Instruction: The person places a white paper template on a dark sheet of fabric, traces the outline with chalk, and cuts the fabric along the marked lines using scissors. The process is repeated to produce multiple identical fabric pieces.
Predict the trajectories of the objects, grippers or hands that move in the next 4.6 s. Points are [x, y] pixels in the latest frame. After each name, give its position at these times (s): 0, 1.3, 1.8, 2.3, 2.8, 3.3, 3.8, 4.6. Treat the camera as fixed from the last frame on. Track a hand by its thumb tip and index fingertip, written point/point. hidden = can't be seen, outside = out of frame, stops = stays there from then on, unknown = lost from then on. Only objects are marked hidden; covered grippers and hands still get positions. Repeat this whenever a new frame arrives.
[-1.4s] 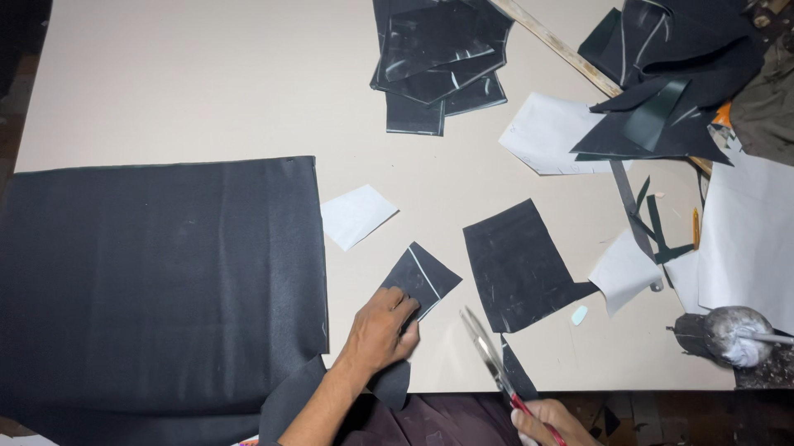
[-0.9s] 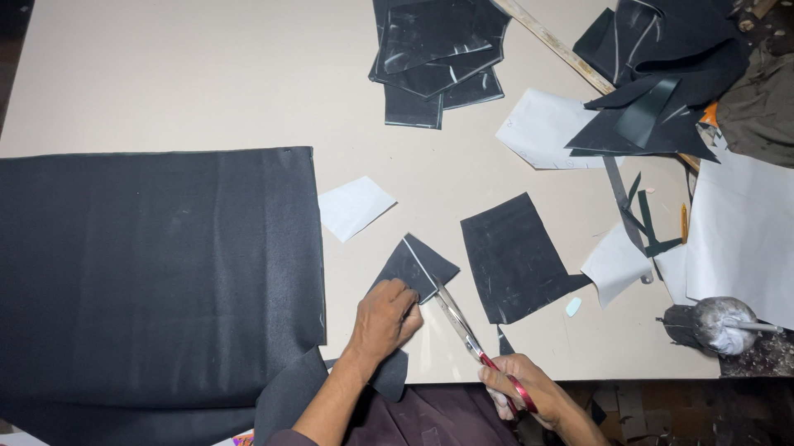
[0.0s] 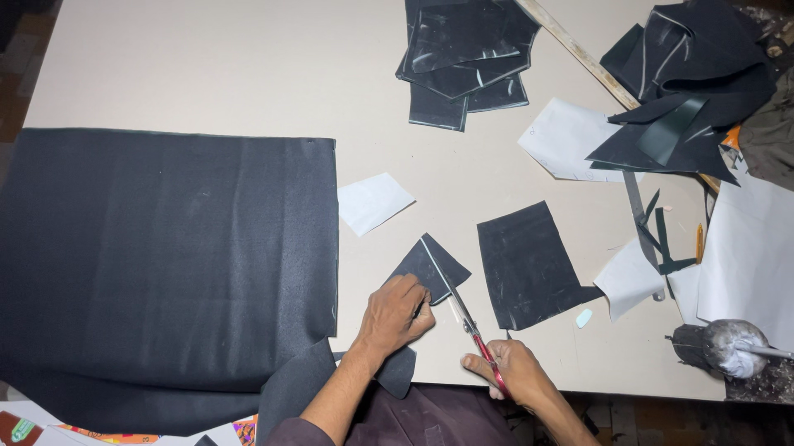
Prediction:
red-handled scissors: [469, 327] [645, 289] stops
small dark green fabric piece: [422, 270] [460, 302] [516, 262] [506, 228] [480, 264] [481, 265] [482, 262] [513, 253]
chalk-smudged dark fabric scrap: [530, 266] [530, 266] [530, 266] [537, 265] [504, 223] [503, 226] [501, 223] [489, 220]
left hand: [423, 304]/[422, 302] [451, 326]/[450, 321] [492, 236]/[485, 221] [493, 228]/[477, 210] [489, 275]/[483, 294] [456, 265]/[449, 235] [457, 241]/[439, 228] [477, 242]/[473, 235]
right hand: [462, 358]/[484, 377] [560, 335]/[592, 296] [532, 270]/[540, 251] [522, 221]/[524, 197] [519, 298]/[521, 299] [511, 280]/[525, 280] [509, 292]/[517, 289] [540, 249]/[539, 244]

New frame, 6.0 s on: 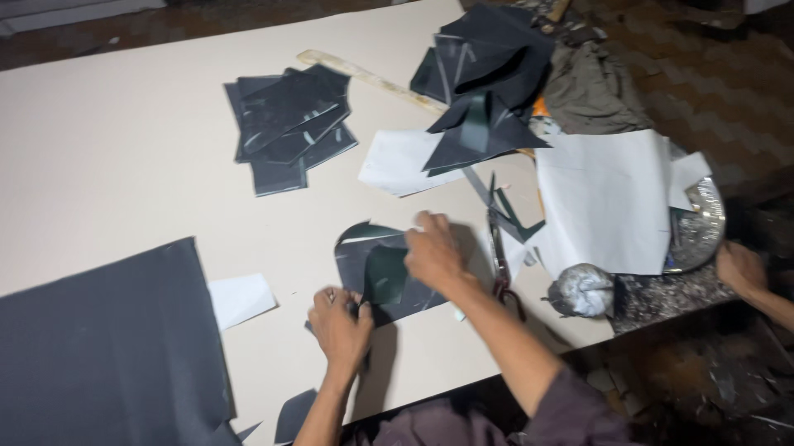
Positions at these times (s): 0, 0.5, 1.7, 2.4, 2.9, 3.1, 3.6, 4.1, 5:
red-handled scissors: [501, 266] [501, 266] [501, 266] [498, 345] [497, 368] [492, 370] [506, 365] [485, 345] [465, 318]
small dark green fabric piece: [386, 275] [397, 292] [401, 291] [390, 283] [407, 284] [407, 283] [412, 279] [400, 278] [398, 278]
left hand: [359, 303]/[350, 301] [358, 291]/[339, 282] [372, 295]/[356, 279] [425, 311]/[417, 266] [425, 311]/[409, 276] [428, 309]/[409, 278] [397, 283]/[379, 252] [416, 301]/[406, 265] [430, 304]/[413, 265]
right hand: [415, 257]/[414, 251] [439, 296]/[450, 286] [471, 296]/[485, 288] [504, 384]/[506, 385] [517, 425]/[521, 422] [514, 424]/[517, 422] [517, 407]/[531, 415] [522, 357]/[515, 394] [470, 346]/[486, 363]

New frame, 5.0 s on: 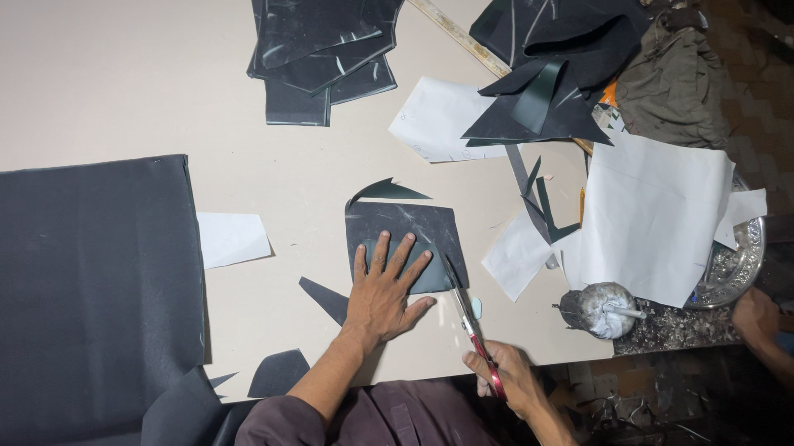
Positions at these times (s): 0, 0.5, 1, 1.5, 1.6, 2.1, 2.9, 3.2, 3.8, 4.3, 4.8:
red-handled scissors: [471, 327] [467, 322] [469, 314] [491, 322] [490, 322] [478, 333] [455, 325] [446, 319] [426, 302] [444, 296] [465, 285]
small dark green fabric piece: [409, 265] [414, 268] [417, 268] [401, 269] [398, 269] [386, 282] [382, 293] [382, 294] [379, 295] [368, 305] [357, 308]
chalk-smudged dark fabric scrap: [404, 232] [404, 232] [404, 232] [401, 240] [400, 240] [396, 252] [389, 258] [388, 259] [383, 259] [426, 271] [426, 280]
left hand: [436, 300]/[428, 254] [438, 302]/[421, 250] [437, 301]/[422, 249] [439, 304]/[412, 261] [433, 300]/[415, 260] [392, 316]/[402, 283] [385, 329]/[403, 305] [383, 329]/[402, 306] [380, 329]/[401, 308] [360, 345]/[384, 328] [320, 346]/[324, 304]
right hand: [465, 352]/[475, 371] [455, 344]/[470, 367] [467, 332]/[478, 356] [508, 332]/[514, 364] [511, 329]/[514, 362] [494, 350]/[503, 375] [454, 358]/[474, 365] [443, 347]/[462, 359] [415, 326]/[440, 337] [432, 321]/[454, 335] [421, 315]/[418, 292]

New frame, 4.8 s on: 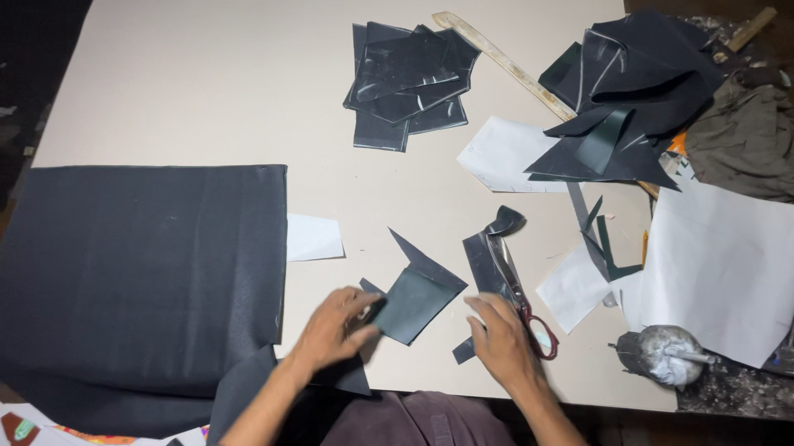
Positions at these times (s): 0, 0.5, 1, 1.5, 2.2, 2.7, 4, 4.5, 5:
red-handled scissors: [520, 301] [520, 301] [520, 301] [517, 308] [521, 331] [485, 370] [454, 335] [491, 316] [491, 320]
small dark green fabric piece: [412, 305] [401, 305] [402, 304] [417, 291] [405, 302] [402, 296] [401, 295] [414, 300] [427, 281]
left hand: [375, 335]/[382, 297] [370, 334]/[364, 310] [372, 333]/[365, 309] [431, 320]/[429, 301] [434, 321]/[428, 315] [407, 325]/[414, 310] [416, 329]/[419, 312] [401, 290]/[404, 271] [417, 271]/[423, 246]
right hand: [471, 320]/[471, 297] [443, 294]/[449, 292] [445, 290]/[450, 292] [514, 346]/[531, 331] [527, 372]/[523, 377] [496, 397]/[509, 420] [450, 362]/[469, 381] [483, 357]/[504, 363] [484, 346]/[501, 354]

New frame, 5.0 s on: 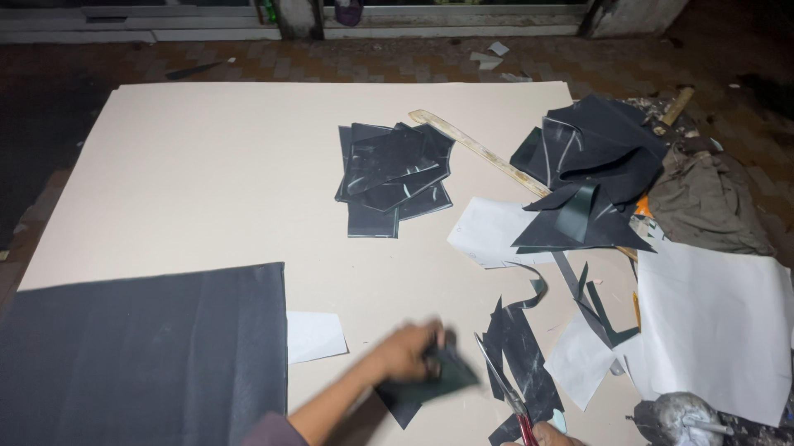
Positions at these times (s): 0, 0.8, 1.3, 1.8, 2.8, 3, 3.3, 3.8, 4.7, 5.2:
red-handled scissors: [514, 403] [569, 378] [590, 328] [587, 335] [580, 349] stops
small dark green fabric piece: [444, 369] [387, 147] stops
large dark fabric sheet: [146, 362] [146, 362] [146, 362] outside [142, 429] [191, 408] [185, 389] [167, 437] [195, 406] [185, 418]
white paper template: [579, 361] [579, 361] [575, 345] [543, 391] outside outside outside outside [460, 370] [454, 357]
small tapered dark fabric offcut: [401, 405] [401, 405] [382, 435] hidden hidden hidden hidden hidden hidden hidden
left hand: [433, 361]/[436, 334] [361, 361]/[354, 334] outside outside [231, 414]/[242, 395] [287, 304]/[307, 308] [288, 390]/[275, 362] [320, 375]/[325, 351] [331, 377]/[316, 357] [327, 382]/[310, 363]
right hand: [509, 431]/[527, 437] [543, 405]/[556, 419] [563, 382]/[565, 360] unknown

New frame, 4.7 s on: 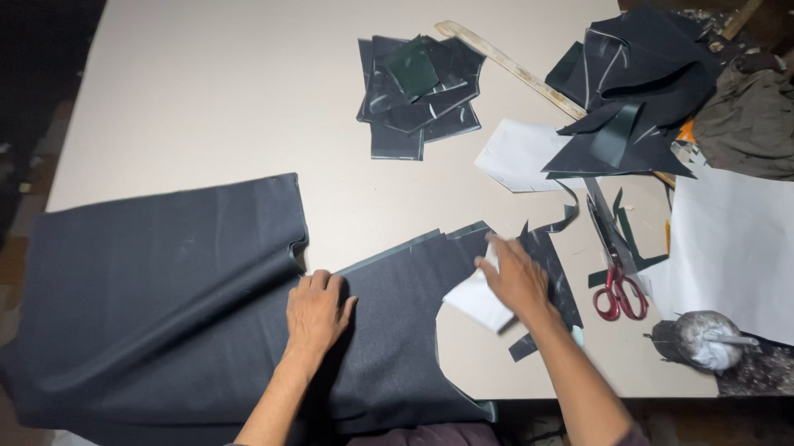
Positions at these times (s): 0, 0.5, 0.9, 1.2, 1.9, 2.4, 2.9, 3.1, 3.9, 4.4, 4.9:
large dark fabric sheet: [230, 316] [220, 326] [215, 320] [209, 321] [208, 321] [221, 315] [218, 317] [218, 320] [223, 316] stops
white paper template: [480, 297] [475, 284] [479, 281] [477, 283] [486, 273] [476, 262] [476, 269] [441, 283] [413, 277] stops
left hand: [354, 299]/[339, 280] [351, 305]/[334, 286] [353, 302]/[337, 283] [353, 300]/[343, 273] [332, 291]/[325, 286] [331, 288]/[326, 280] [341, 288]/[352, 273] [370, 293]/[351, 275] [391, 287]/[349, 274] [393, 287]/[350, 274] [388, 286]/[362, 268]
right hand: [479, 267]/[493, 242] [473, 252]/[474, 227] [477, 250]/[480, 242] [479, 252]/[478, 241] [473, 247]/[496, 226] [469, 239]/[494, 236] [471, 237]/[495, 231] [445, 251]/[461, 248] [422, 253]/[435, 242] [458, 263]/[460, 255] [436, 278]/[428, 253]

